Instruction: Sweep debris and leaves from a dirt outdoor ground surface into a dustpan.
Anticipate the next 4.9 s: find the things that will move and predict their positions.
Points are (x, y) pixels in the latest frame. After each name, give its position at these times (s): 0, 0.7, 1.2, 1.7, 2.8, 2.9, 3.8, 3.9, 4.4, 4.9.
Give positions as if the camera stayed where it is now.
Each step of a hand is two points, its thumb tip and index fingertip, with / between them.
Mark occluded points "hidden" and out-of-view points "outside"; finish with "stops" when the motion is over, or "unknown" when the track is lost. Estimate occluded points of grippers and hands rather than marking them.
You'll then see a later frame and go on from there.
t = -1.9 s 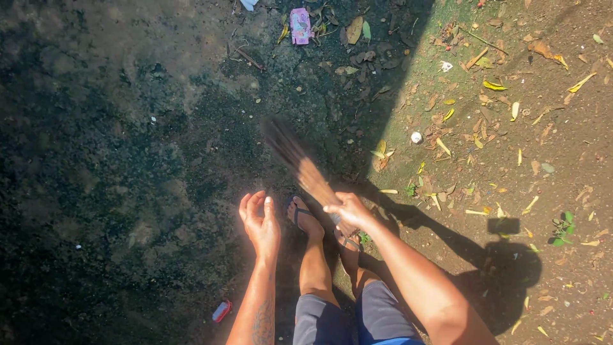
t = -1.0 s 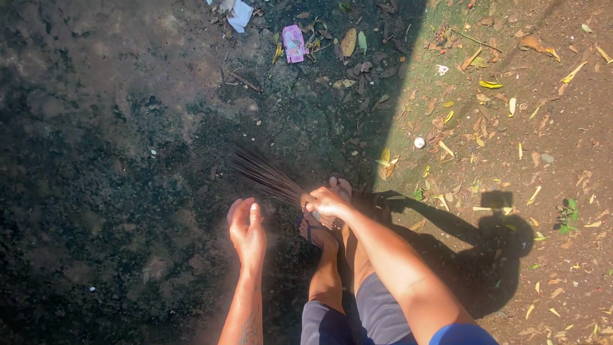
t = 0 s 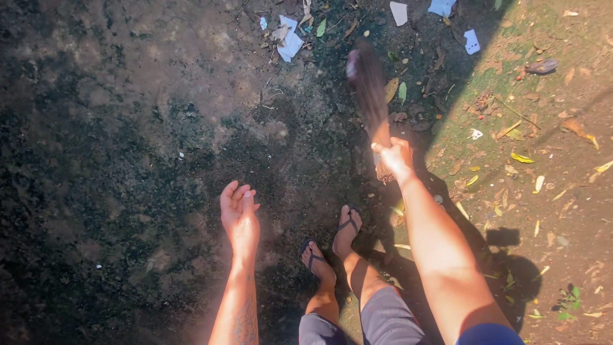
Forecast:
brown stick hand broom: (374, 113) (388, 142) (383, 171) (395, 157) (436, 158) (413, 180) (467, 238) (443, 268) (481, 179) (475, 108)
pink plastic wrapper: (354, 65) hidden hidden hidden hidden hidden hidden hidden outside outside
left hand: (247, 193)/(236, 182) (276, 176)/(263, 164) (318, 170)/(305, 155) (325, 173)/(312, 160) (322, 173)/(311, 160) (322, 172)/(311, 158) (420, 143)/(409, 125) (446, 144)/(438, 126) (553, 112)/(548, 98) (546, 136)/(549, 126)
right hand: (369, 150)/(385, 143) (403, 169)/(408, 168) (409, 200)/(410, 188) (416, 188)/(429, 174) (446, 207)/(462, 193) (437, 218)/(447, 201) (421, 265)/(420, 268) (412, 259)/(406, 266) (436, 177)/(434, 182) (420, 103)/(418, 120)

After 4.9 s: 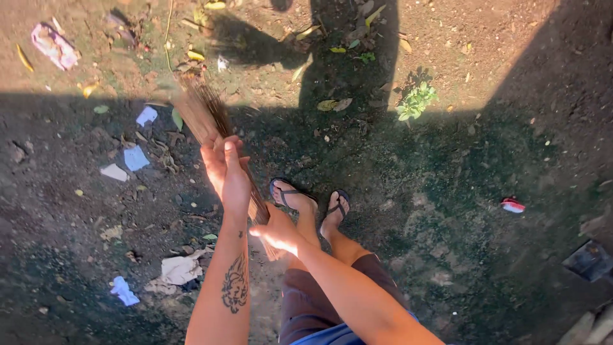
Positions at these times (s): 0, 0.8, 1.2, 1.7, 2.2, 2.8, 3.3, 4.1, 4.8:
brown stick hand broom: (228, 158) (344, 188) (312, 129) (296, 126) (325, 107) (343, 131) (297, 101) (404, 92) (456, 51)
left hand: (229, 143)/(216, 132) (315, 120)/(314, 112) (321, 113)/(321, 103) (316, 115)/(315, 105) (295, 110)/(295, 97) (357, 86)/(353, 70) (317, 87)/(312, 69) (338, 64)/(323, 49) outside
right hand: (252, 230)/(263, 204) (307, 209)/(311, 208) (300, 202)/(314, 178) (306, 190)/(315, 174) (345, 176)/(356, 155) (348, 209)/(361, 183) (315, 178)/(323, 154) (371, 114)/(374, 120) (425, 79)/(432, 80)

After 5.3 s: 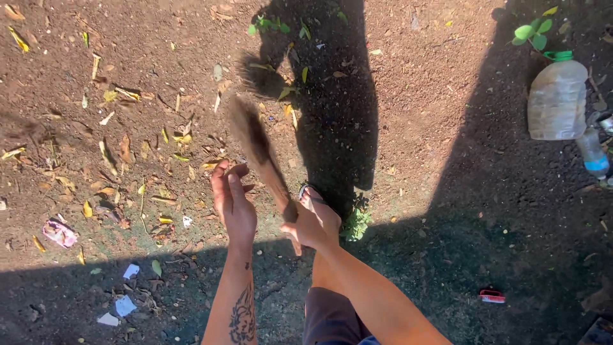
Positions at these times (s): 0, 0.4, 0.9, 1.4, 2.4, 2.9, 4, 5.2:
brown stick hand broom: (267, 172) (289, 158) (359, 105) (306, 103) (337, 22) outside outside outside
left hand: (232, 175)/(229, 161) (231, 121)/(228, 105) (243, 91)/(238, 78) (248, 99)/(245, 91) outside outside outside outside
right hand: (282, 229)/(290, 205) (275, 199)/(289, 188) (334, 141)/(346, 139) (302, 158)/(320, 143) (373, 90)/(373, 67) (448, 20)/(442, 2) outside outside

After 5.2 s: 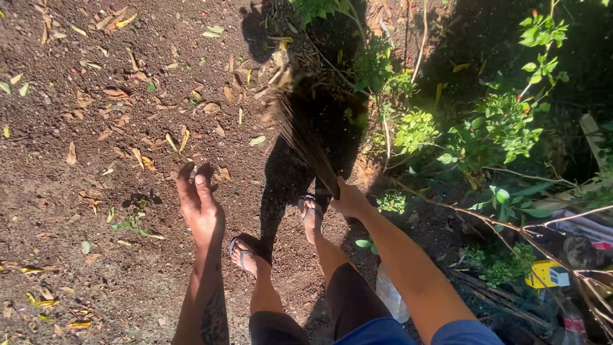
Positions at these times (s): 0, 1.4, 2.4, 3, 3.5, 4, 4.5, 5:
brown stick hand broom: (311, 153) (226, 81) (264, 42) (271, 112) (282, 142) (215, 144) (264, 150) (256, 168)
left hand: (197, 176)/(190, 162) (158, 122)/(159, 112) (71, 74)/(83, 67) (66, 83)/(82, 78) (99, 117)/(103, 107) (98, 160)/(103, 143) (113, 168)/(117, 152) (105, 160)/(110, 140)
right hand: (333, 204)/(343, 177) (278, 138)/(281, 108) (263, 84)/(285, 70) (255, 150)/(269, 152) (264, 181)/(280, 170) (234, 198)/(238, 188) (266, 190)/(276, 186) (251, 204)/(257, 189)

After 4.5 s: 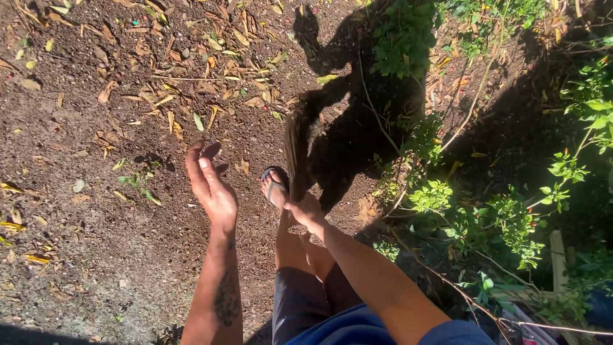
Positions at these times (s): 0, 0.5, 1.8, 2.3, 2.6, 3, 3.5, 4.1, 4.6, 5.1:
brown stick hand broom: (298, 168) (286, 181) (274, 74) (219, 68) (342, 12) (460, 10) outside outside outside outside
left hand: (201, 159)/(200, 140) (196, 149)/(198, 128) (160, 50)/(166, 37) (186, 33)/(182, 24) outside outside outside outside outside outside
right hand: (286, 204)/(295, 203) (272, 213)/(278, 199) (271, 121)/(277, 125) (250, 124)/(258, 115) (334, 74)/(341, 66) (428, 52)/(432, 63) (410, 24)/(426, 19) (445, 38)/(452, 34) outside (388, 40)/(398, 14)

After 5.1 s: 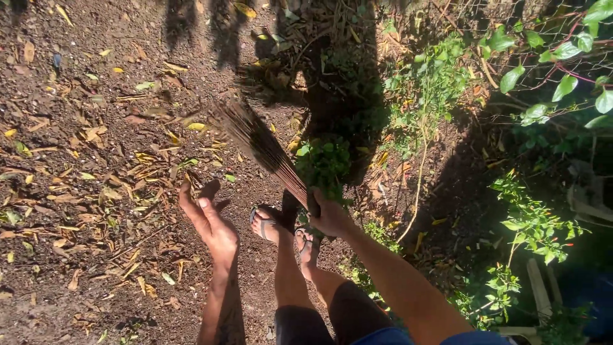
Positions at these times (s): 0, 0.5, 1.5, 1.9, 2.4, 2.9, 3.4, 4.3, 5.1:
brown stick hand broom: (274, 160) (254, 192) (295, 192) (281, 202) (240, 240) (224, 200) (211, 183) (211, 200) (261, 130)
left hand: (199, 200)/(185, 181) (194, 216)/(175, 198) (155, 264)/(133, 246) (144, 282)/(118, 266) (133, 302)/(115, 276) (119, 289)/(102, 264) (121, 251)/(111, 227) (23, 266)/(25, 244) (50, 230)/(43, 206)
right hand: (311, 220)/(316, 188) (286, 248)/(292, 230) (285, 233)/(291, 229) (267, 247)/(274, 231) (241, 291)/(244, 263) (240, 260)/(241, 240) (237, 230)/(241, 219) (199, 256)/(217, 241) (248, 164)/(259, 161)

